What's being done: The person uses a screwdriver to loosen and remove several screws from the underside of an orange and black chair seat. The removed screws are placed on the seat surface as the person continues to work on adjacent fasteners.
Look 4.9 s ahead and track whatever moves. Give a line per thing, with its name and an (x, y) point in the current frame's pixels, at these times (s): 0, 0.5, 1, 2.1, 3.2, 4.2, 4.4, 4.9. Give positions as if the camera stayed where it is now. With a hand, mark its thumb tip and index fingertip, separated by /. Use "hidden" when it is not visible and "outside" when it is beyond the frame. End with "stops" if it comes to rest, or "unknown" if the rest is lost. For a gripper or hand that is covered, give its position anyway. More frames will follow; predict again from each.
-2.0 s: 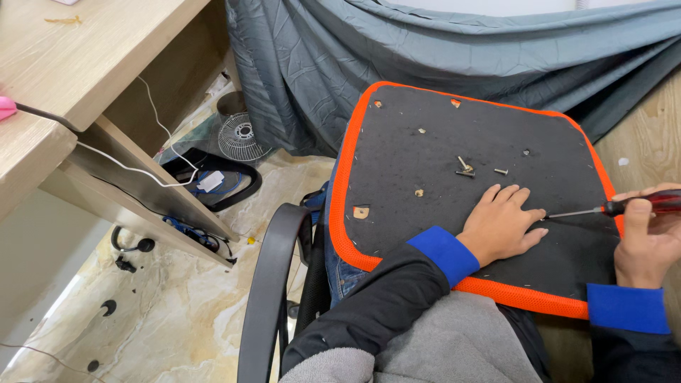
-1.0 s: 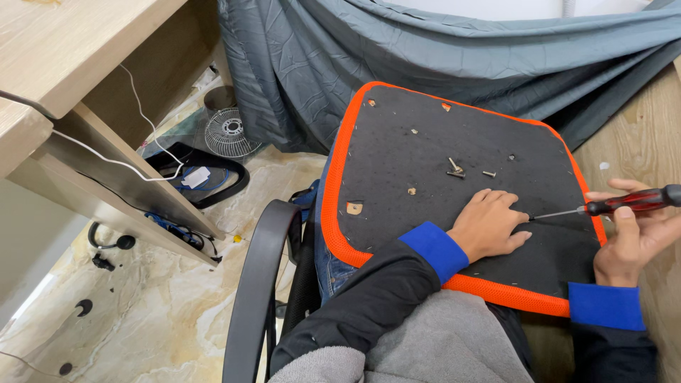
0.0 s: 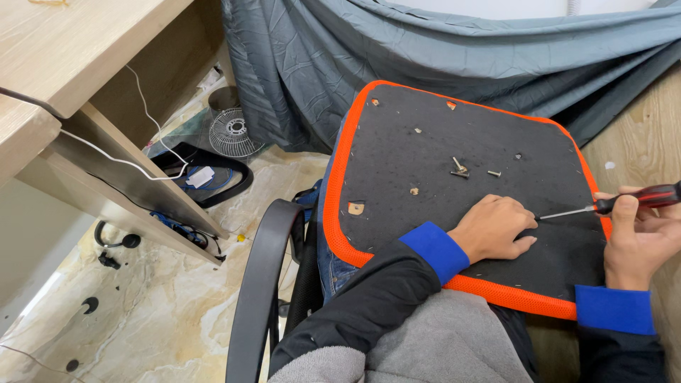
left hand: (530, 243)/(532, 226) (533, 244)/(536, 226) (534, 243)/(534, 225) (537, 241)/(533, 226) (546, 241)/(541, 189) (538, 235)/(530, 204) stops
right hand: (623, 204)/(628, 198) (623, 207)/(630, 203) (626, 198)/(626, 194) (623, 206)/(633, 198) (628, 205)/(634, 201) (660, 206)/(644, 191) (674, 208)/(652, 183) (672, 208)/(654, 182)

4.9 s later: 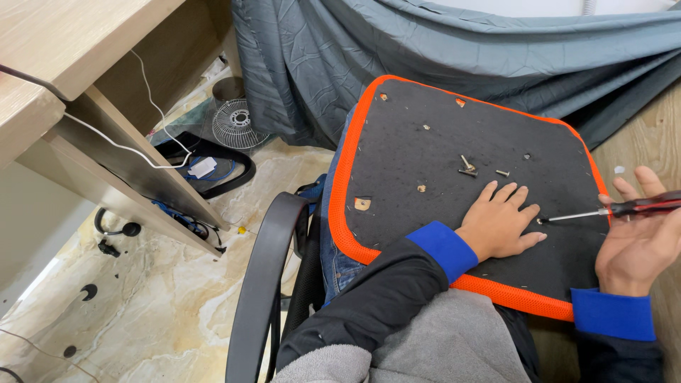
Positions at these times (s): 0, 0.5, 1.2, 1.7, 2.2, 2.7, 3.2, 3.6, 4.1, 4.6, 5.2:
right hand: (680, 214)/(663, 187) (679, 212)/(658, 189) (673, 216)/(656, 202) (664, 219)/(648, 210) (658, 219)/(633, 211) (658, 223)/(636, 219) (669, 223)/(649, 205) (670, 221)/(645, 214) (662, 213)/(637, 206) (674, 217)/(648, 205) (644, 214)/(648, 197)

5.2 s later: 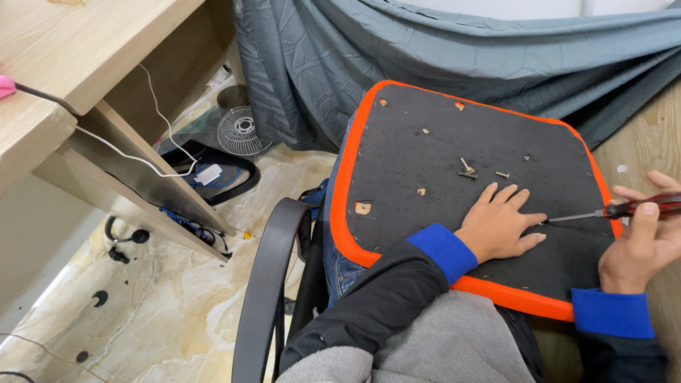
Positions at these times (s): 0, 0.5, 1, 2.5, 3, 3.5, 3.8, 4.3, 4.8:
left hand: (542, 238)/(543, 216) (543, 237)/(544, 215) (543, 237)/(540, 215) (539, 238)/(538, 219) (539, 239)/(538, 220) (541, 236)/(538, 217) (537, 230)/(532, 204) stops
right hand: (647, 211)/(651, 194) (639, 205)/(654, 186) (633, 198)/(638, 197) (659, 207)/(645, 191) (641, 205)/(640, 191) (635, 199)/(645, 197) (654, 211)/(645, 197) (643, 201)/(650, 191) (626, 203)/(644, 193)

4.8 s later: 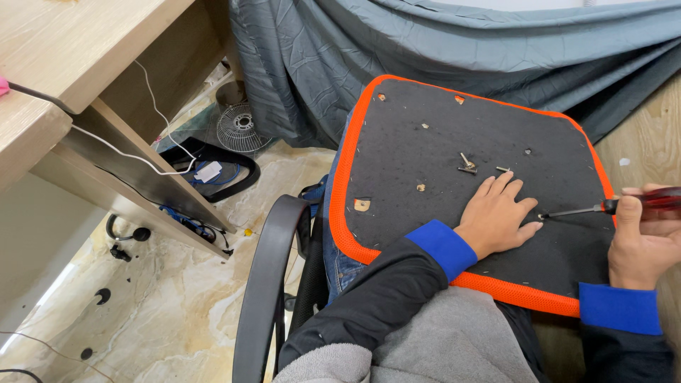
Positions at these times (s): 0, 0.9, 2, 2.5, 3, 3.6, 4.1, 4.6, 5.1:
left hand: (538, 227)/(533, 202) (537, 228)/(532, 203) (536, 228)/(532, 203) (550, 236)/(539, 187) (546, 236)/(532, 201) stops
right hand: (628, 200)/(647, 190) (630, 200)/(647, 194) (614, 194)/(661, 173) (619, 199)/(646, 182) (629, 202)/(645, 186) (641, 201)/(648, 189) (605, 200)/(662, 170) (608, 202)/(665, 175) (601, 202)/(652, 174)

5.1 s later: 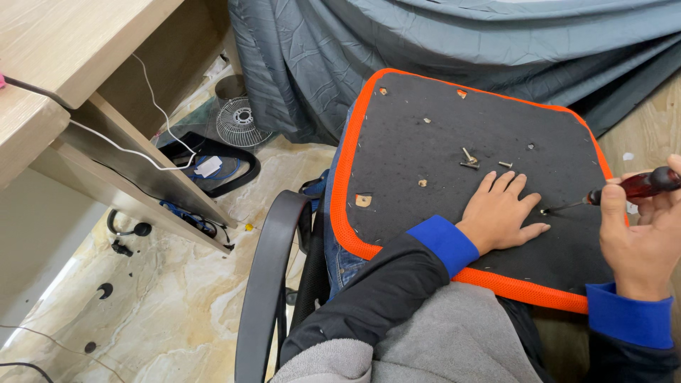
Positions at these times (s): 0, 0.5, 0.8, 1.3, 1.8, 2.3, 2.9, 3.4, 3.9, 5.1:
red and black handled screwdriver: (615, 193) (617, 189) (618, 192) (613, 188) (614, 183) (619, 184) (624, 183) (623, 180) stops
right hand: (608, 194)/(661, 165) (629, 191)/(646, 174) (623, 186)/(640, 173) (622, 192)/(635, 171) (620, 191)/(634, 169) (624, 189)/(644, 172) (617, 188)/(672, 159) (620, 187)/outside (612, 184)/outside (608, 183)/outside

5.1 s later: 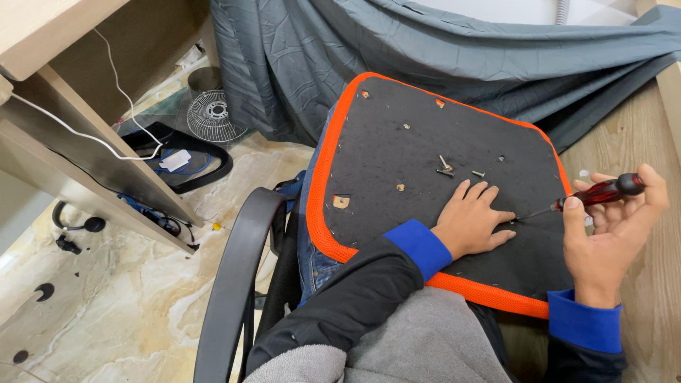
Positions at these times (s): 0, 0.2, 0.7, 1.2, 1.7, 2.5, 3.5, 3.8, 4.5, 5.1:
red and black handled screwdriver: (583, 198) (579, 198) (588, 200) (582, 195) (592, 197) stops
right hand: (570, 203)/(639, 175) (569, 205)/(635, 175) (588, 204)/(653, 172) (577, 200)/(639, 170) (588, 199)/(654, 166) (592, 198)/(661, 165) (588, 197)/(654, 169) (592, 198)/(657, 167) (596, 204)/(663, 173) (590, 205)/(661, 171)

